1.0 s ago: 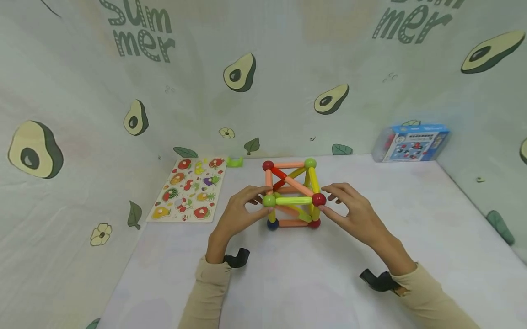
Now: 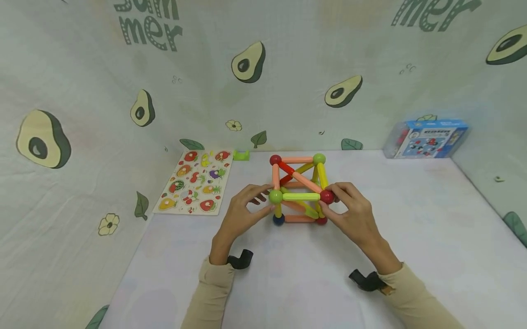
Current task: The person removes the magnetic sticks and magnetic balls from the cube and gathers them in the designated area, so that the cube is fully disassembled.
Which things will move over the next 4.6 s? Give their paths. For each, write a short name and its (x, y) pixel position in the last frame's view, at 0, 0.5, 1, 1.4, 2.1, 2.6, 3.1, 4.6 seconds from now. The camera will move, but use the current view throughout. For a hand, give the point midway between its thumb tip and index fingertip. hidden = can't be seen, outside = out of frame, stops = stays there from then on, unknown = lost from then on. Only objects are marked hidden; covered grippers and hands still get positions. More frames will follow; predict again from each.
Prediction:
red magnetic ball: (327, 196) (328, 195) (331, 194) (328, 194) (330, 195) (330, 192) (337, 191) (359, 175)
long pink magnetic stick: (307, 183) (307, 183) (309, 182) (308, 182) (309, 182) (309, 181) (313, 179) (344, 172)
right hand: (326, 200) (328, 199) (331, 196) (329, 196) (329, 196) (330, 193) (337, 188) (353, 174)

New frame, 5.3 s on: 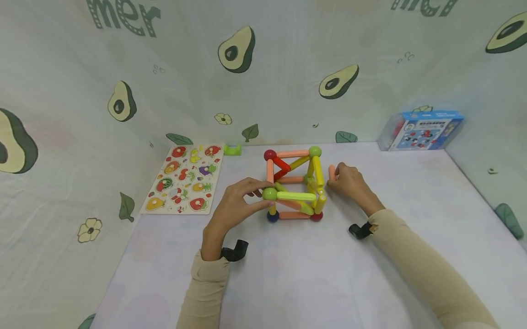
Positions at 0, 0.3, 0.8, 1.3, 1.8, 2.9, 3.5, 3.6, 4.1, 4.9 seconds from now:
red magnetic ball: (346, 174) (343, 175) (342, 151) (338, 156) (325, 147) (315, 143) (321, 148) stops
right hand: (338, 179) (342, 177) (342, 151) (339, 157) (328, 149) (320, 140) (335, 163) (331, 174) (309, 204) (323, 199)

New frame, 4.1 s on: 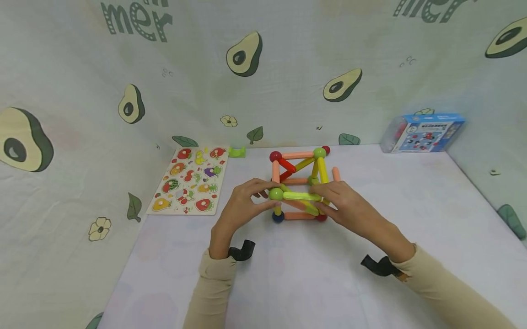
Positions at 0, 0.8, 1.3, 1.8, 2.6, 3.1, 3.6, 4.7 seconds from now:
long lime magnetic stick: (302, 196) (313, 190) (350, 166) (355, 168) (347, 174) (343, 178) stops
right hand: (315, 204) (329, 197) (366, 172) (364, 171) (355, 178) (351, 185) (347, 183) (340, 217)

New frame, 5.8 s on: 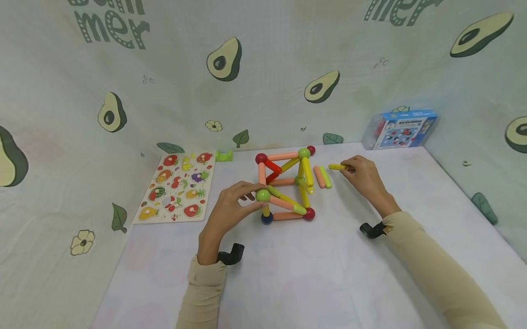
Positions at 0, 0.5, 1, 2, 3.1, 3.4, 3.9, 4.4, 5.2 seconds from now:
long yellow magnetic stick: (338, 167) (333, 172) (329, 175) hidden (325, 174) stops
long yellow magnetic stick: (308, 173) (308, 173) (308, 173) (318, 171) (338, 170) (336, 173) (333, 173) stops
long yellow magnetic stick: (304, 185) (304, 185) (304, 185) (304, 185) (304, 185) (304, 185) (304, 185) (301, 185) (325, 173)
right hand: (346, 169) (342, 176) (337, 182) (320, 178) (346, 172) (343, 178) (329, 178) (303, 195) (335, 174)

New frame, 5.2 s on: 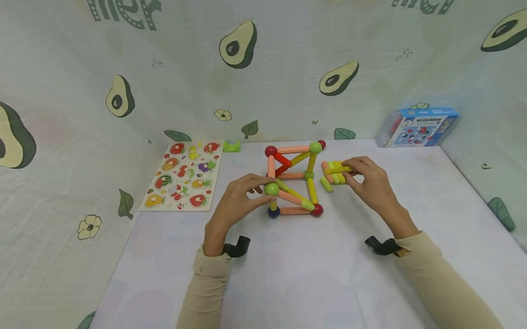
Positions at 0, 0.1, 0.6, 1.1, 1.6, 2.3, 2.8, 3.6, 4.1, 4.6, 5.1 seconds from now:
long yellow magnetic stick: (338, 170) (344, 167) (359, 164) (352, 171) stops
short lime magnetic stick: (308, 205) (308, 205) (308, 205) (308, 205) (308, 205) (308, 205) (308, 205) (308, 205) (307, 204) (308, 200) (315, 193)
right hand: (347, 171) (355, 168) (366, 166) (359, 178) (337, 184) (330, 189) (340, 185) (306, 186) (306, 208) (310, 205) (318, 197)

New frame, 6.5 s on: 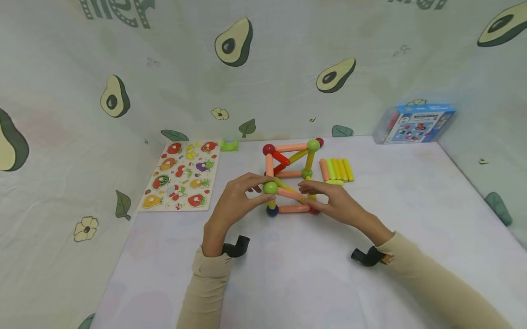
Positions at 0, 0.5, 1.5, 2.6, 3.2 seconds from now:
long pink magnetic stick: (291, 194) (289, 201) (316, 187) (359, 164) (353, 169)
right hand: (306, 196) (302, 203) (329, 189) (367, 166) (362, 178)

